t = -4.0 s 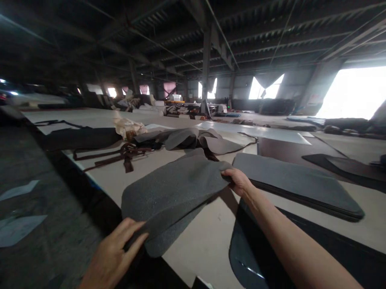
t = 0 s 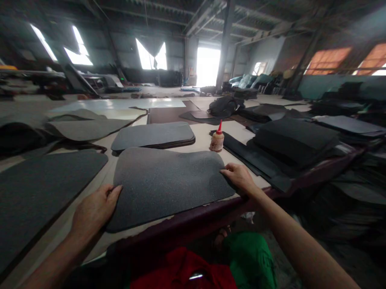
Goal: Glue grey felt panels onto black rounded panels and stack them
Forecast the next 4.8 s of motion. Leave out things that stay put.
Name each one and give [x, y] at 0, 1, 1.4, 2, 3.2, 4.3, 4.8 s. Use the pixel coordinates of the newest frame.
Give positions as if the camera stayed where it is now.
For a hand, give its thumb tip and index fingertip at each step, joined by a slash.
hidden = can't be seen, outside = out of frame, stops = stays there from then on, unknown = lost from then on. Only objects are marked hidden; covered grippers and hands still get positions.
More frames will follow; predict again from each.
grey felt panel: [170, 181] [182, 183] [183, 183] [179, 185] [173, 184] [175, 186] [172, 194]
left hand: [118, 189]/[114, 195] [119, 192]/[115, 198] [120, 195]/[114, 195] [113, 189]/[114, 192] [135, 174]/[135, 166] [130, 196]/[133, 182] [121, 258]/[135, 220]
right hand: [221, 170]/[224, 174] [221, 173]/[225, 172] [222, 173]/[226, 171] [228, 165]/[228, 165] [203, 167]/[206, 158] [217, 184]/[214, 169] [231, 201]/[215, 196]

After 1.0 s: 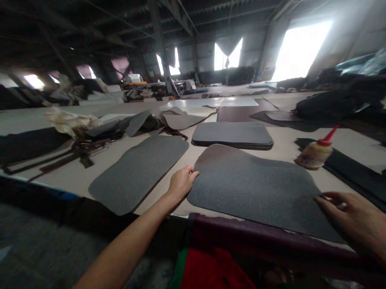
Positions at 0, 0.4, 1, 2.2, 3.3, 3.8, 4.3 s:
grey felt panel: [253, 188] [253, 188] [249, 189] [241, 185] [245, 188] [244, 195] [248, 138]
left hand: [196, 173]/[193, 176] [196, 176]/[192, 174] [194, 169]/[194, 172] [209, 163]/[209, 156] [204, 179]/[206, 169] [195, 224]/[208, 202] [187, 148]/[191, 153]
right hand: [316, 199]/[322, 200] [318, 199]/[323, 199] [336, 193]/[332, 192] [285, 180]/[290, 170] [307, 211]/[303, 188] [337, 247]/[302, 225] [314, 141]/[310, 148]

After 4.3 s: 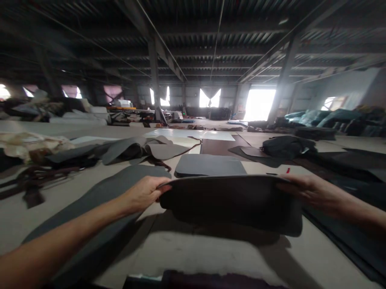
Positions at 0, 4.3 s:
grey felt panel: [226, 177] [213, 165]
right hand: [275, 185]/[274, 188] outside

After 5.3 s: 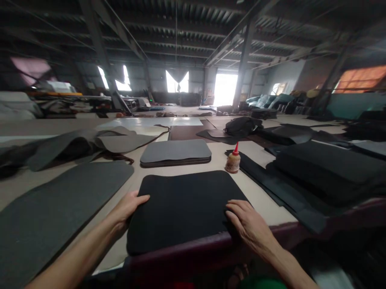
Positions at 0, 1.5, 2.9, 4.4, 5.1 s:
glue bottle with red nozzle: [233, 161] hidden [147, 206] [148, 183] [172, 166]
left hand: [153, 198]/[152, 196] [187, 236]/[192, 219] [206, 261]/[197, 219] [203, 258]/[197, 218] [205, 261]/[198, 217]

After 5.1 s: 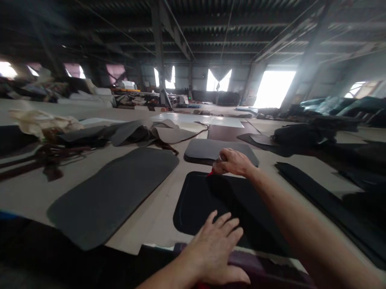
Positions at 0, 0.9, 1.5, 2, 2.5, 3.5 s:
glue bottle with red nozzle: [220, 166] [304, 185] [361, 242] [367, 266] [262, 226] [279, 178]
left hand: [256, 287]/[246, 230] [242, 274]/[243, 230] [237, 266]/[240, 231] [238, 267]/[240, 229] [185, 208]/[190, 200] [170, 211]/[176, 203]
right hand: [221, 163]/[223, 161] [306, 182]/[309, 181] [370, 245]/[366, 233] [378, 273]/[370, 253] [270, 229]/[265, 215] [296, 179]/[283, 178]

